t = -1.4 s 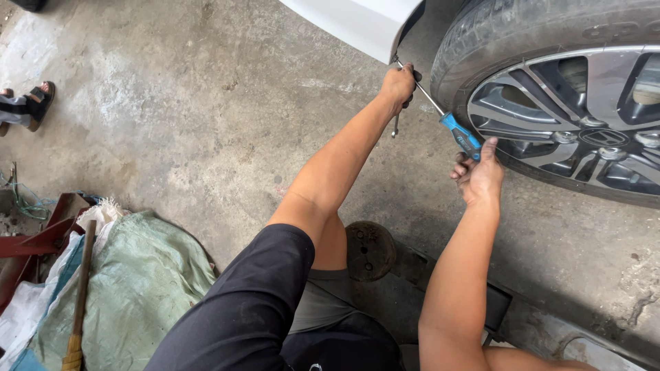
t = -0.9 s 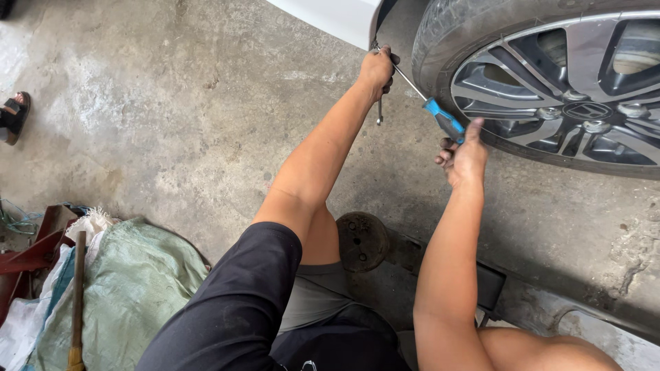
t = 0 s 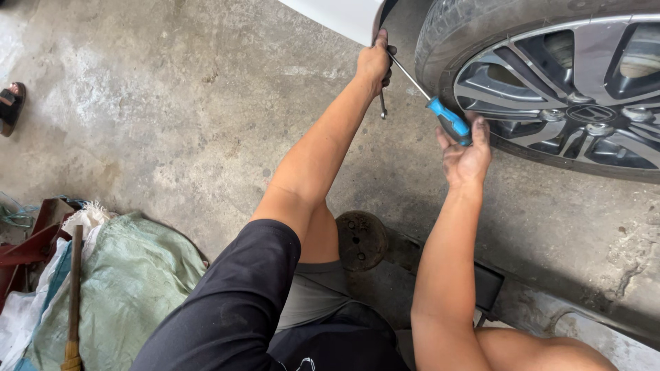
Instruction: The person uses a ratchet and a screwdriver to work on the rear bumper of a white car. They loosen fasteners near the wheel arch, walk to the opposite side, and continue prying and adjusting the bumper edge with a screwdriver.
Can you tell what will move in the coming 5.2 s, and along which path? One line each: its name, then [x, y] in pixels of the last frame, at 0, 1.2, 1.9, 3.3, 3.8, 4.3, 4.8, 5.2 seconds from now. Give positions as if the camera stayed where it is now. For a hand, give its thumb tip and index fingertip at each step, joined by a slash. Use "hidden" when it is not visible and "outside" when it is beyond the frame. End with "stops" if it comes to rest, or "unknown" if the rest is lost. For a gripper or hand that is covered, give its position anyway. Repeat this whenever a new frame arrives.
blue-handled screwdriver: [433, 103] [431, 149] [445, 235] hidden hidden hidden hidden hidden
small metal ratchet wrench: [383, 101] [409, 90] [385, 182] hidden hidden hidden hidden hidden
left hand: [386, 25]/[394, 51] [372, 31]/[388, 39] [359, 113]/[367, 120] unknown
right hand: [479, 122]/[466, 118] [442, 170]/[436, 150] [410, 243]/[423, 256] unknown

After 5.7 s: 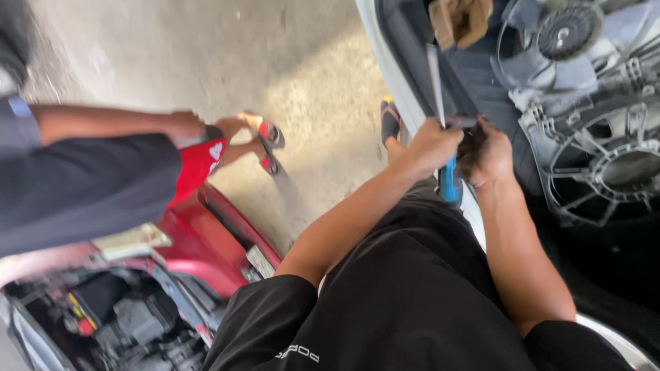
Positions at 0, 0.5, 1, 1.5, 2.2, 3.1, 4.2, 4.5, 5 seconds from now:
blue-handled screwdriver: [445, 149] [347, 37] outside outside outside outside outside outside outside
left hand: [459, 130]/[472, 120] [358, 25]/[370, 24] outside outside outside outside outside outside outside
right hand: [481, 115]/[461, 115] [474, 37]/[467, 26] [402, 20]/[408, 14] outside outside outside outside outside outside

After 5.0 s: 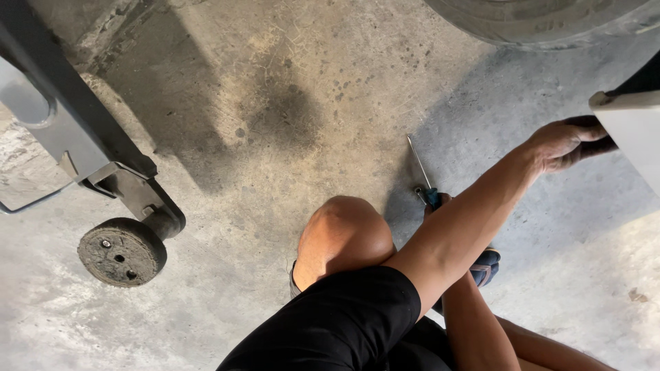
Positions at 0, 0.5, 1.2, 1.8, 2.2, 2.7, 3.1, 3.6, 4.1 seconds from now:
blue-handled screwdriver: [429, 188] [460, 214] [417, 175] [455, 221] stops
left hand: [626, 122]/[640, 117] [611, 123]/[621, 110] [609, 127]/[611, 118] [587, 73]/[603, 91] [581, 54]/[591, 57] [566, 82]/[572, 66] [602, 85]/[597, 60] [579, 85]/[580, 52] [555, 85]/[568, 55]
right hand: [428, 212]/[440, 205] [450, 215]/[460, 208] [435, 189]/[439, 188] outside outside outside outside outside outside

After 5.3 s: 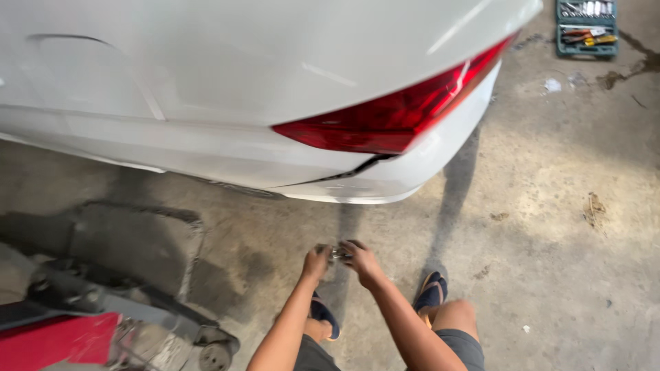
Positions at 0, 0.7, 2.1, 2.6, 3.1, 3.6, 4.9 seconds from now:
left hand: [331, 242]/[333, 247] outside outside outside outside outside outside
right hand: [346, 241]/[339, 240] [368, 328]/[364, 325] outside outside outside outside outside

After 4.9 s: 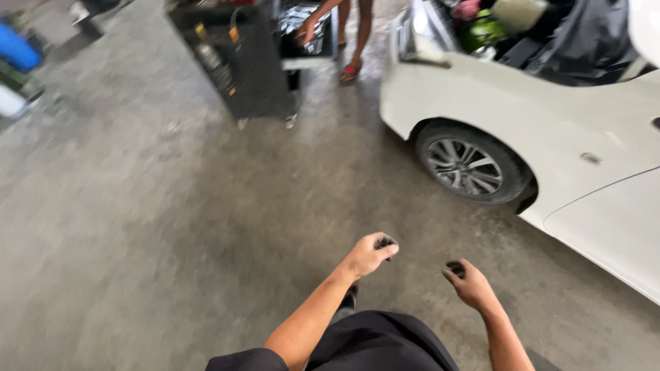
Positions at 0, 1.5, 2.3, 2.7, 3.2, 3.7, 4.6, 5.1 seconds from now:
orange-handled screwdriver: hidden hidden hidden [505, 86] [502, 249] outside outside hidden
left hand: [399, 249]/[399, 248] [591, 4]/[588, 1] outside [500, 70]/[498, 80] [550, 251]/[558, 271] outside outside unknown
right hand: [444, 270]/[450, 264] [543, 34]/[540, 45] [524, 51]/[524, 58] [514, 67]/[532, 65] [502, 241]/[501, 237] outside unknown

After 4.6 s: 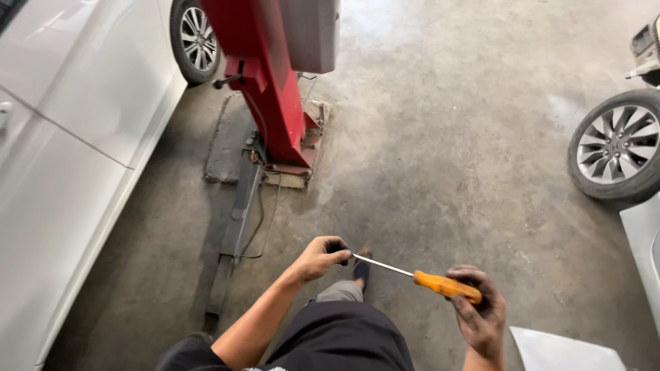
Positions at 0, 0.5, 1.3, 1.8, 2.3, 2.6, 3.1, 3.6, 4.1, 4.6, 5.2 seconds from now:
orange-handled screwdriver: [417, 276] [498, 127] outside outside outside outside outside outside [241, 3] [235, 9] [234, 15]
left hand: [348, 253]/[349, 256] [451, 93]/[450, 97] outside outside outside outside outside outside [216, 16]/[214, 16] stops
right hand: [455, 294]/[458, 274] [523, 146]/[527, 135] outside outside outside outside outside outside [242, 1]/[243, 6] [239, 8]/[234, 10] [238, 14]/[235, 16]

